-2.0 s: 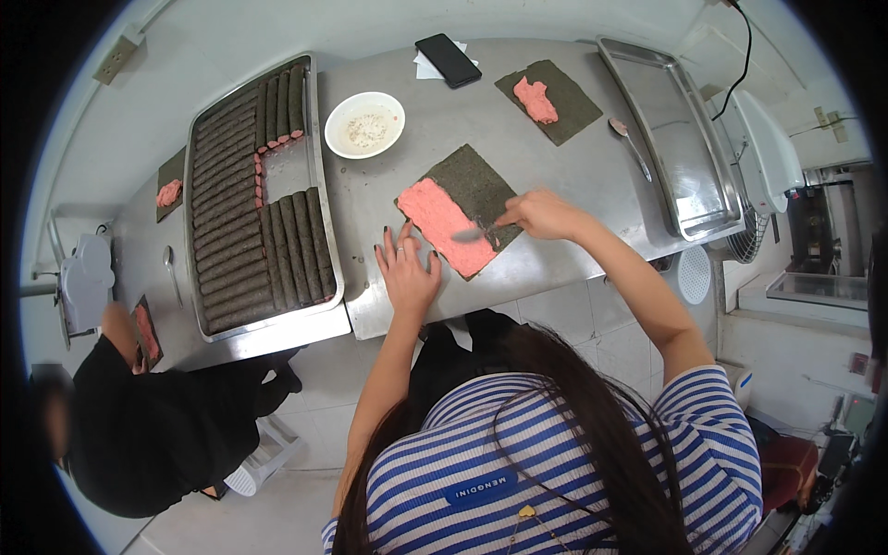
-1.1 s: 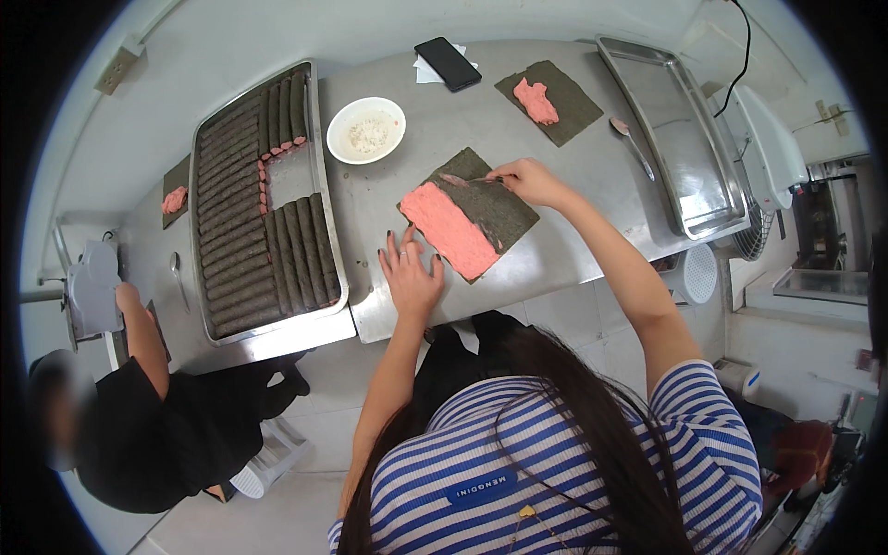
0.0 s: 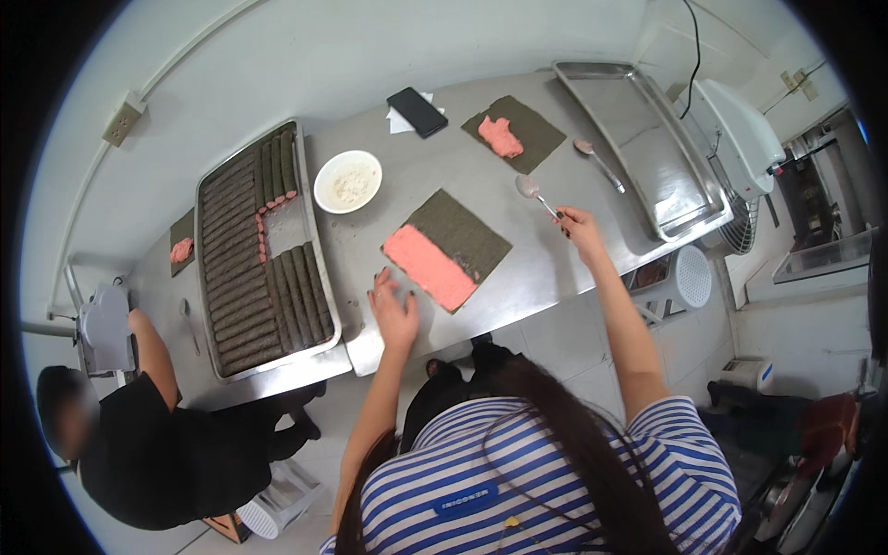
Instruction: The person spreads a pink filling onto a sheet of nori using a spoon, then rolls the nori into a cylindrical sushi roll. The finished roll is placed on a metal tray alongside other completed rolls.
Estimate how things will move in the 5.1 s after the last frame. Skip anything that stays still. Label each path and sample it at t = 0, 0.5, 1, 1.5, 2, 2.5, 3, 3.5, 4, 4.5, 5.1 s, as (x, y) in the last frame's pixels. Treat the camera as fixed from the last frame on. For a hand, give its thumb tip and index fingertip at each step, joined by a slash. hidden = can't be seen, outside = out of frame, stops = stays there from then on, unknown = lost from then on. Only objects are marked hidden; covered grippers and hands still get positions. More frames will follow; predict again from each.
left hand: (408, 297)/(395, 288) (386, 317)/(373, 309) (373, 281)/(369, 274) (384, 238)/(381, 249) (382, 234)/(384, 246) (388, 237)/(395, 261) (389, 224)/(401, 251) (420, 262)/(402, 248) (423, 261)/(402, 246) (419, 265)/(429, 250) (419, 257)/(432, 246)
right hand: (557, 220)/(547, 211) (529, 220)/(526, 207) (469, 335)/(457, 331) (471, 333)/(464, 326) (464, 325)/(464, 319) (454, 327)/(458, 316) (452, 320)/(458, 311) (474, 299)/(477, 296) (447, 298)/(440, 275) (449, 290)/(444, 266) (450, 275)/(446, 253)

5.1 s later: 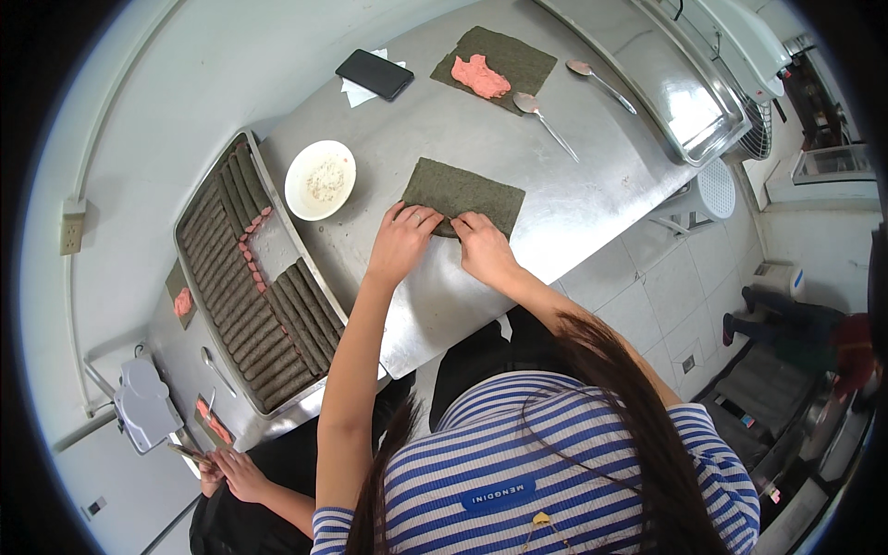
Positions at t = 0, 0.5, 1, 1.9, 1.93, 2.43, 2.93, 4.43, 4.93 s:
nori sheet with pink filling: (458, 205) (463, 223) (459, 226) (460, 229) (461, 228) (465, 218) stops
left hand: (426, 233)/(437, 218) (429, 258)/(436, 239) (428, 266)/(432, 248) (420, 268)/(422, 252) (419, 267)/(421, 250) (435, 254)/(435, 233) (432, 252)/(435, 236) (429, 247)/(433, 227) (436, 246)/(437, 225)
right hand: (465, 244)/(455, 221) (476, 257)/(465, 241) (508, 254)/(504, 244) (510, 251)/(508, 241) (509, 250)/(506, 239) (467, 248)/(461, 231) (522, 239)/(520, 230) (499, 241)/(494, 225) (468, 238)/(464, 223)

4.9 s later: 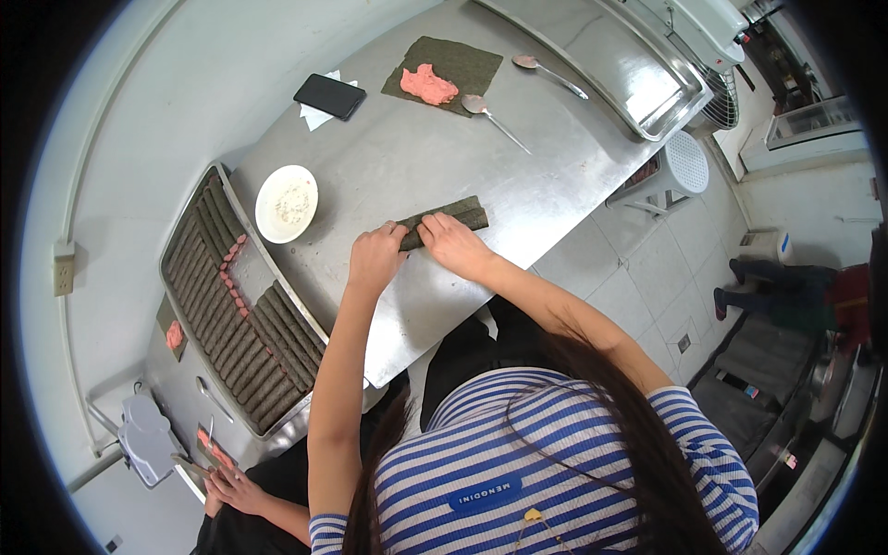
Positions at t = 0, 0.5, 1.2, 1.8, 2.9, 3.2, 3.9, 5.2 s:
nori sheet with pink filling: (431, 228) (433, 229) (434, 228) (434, 232) (395, 244) (376, 253) (373, 257) hidden
left hand: (403, 254)/(402, 234) (403, 252)/(404, 236) (404, 252)/(400, 233) (405, 253)/(400, 239) (387, 274)/(371, 245) (386, 274)/(363, 252) (391, 275)/(361, 257) unknown
right hand: (433, 242)/(428, 228) (479, 236)/(475, 223) (430, 242)/(424, 227) (481, 232)/(477, 219) (415, 256)/(406, 241) (393, 263)/(382, 247) (335, 205)/(309, 215) (395, 232)/(369, 234)

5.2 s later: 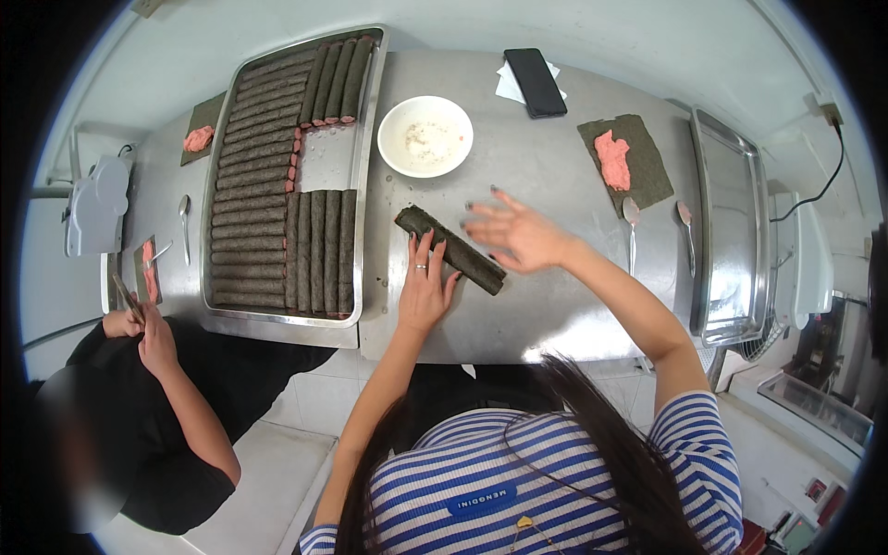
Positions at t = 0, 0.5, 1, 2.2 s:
right hand: (492, 248)/(470, 229) (455, 211)/(442, 188) (471, 202)/(460, 175) (480, 270)/(469, 239)

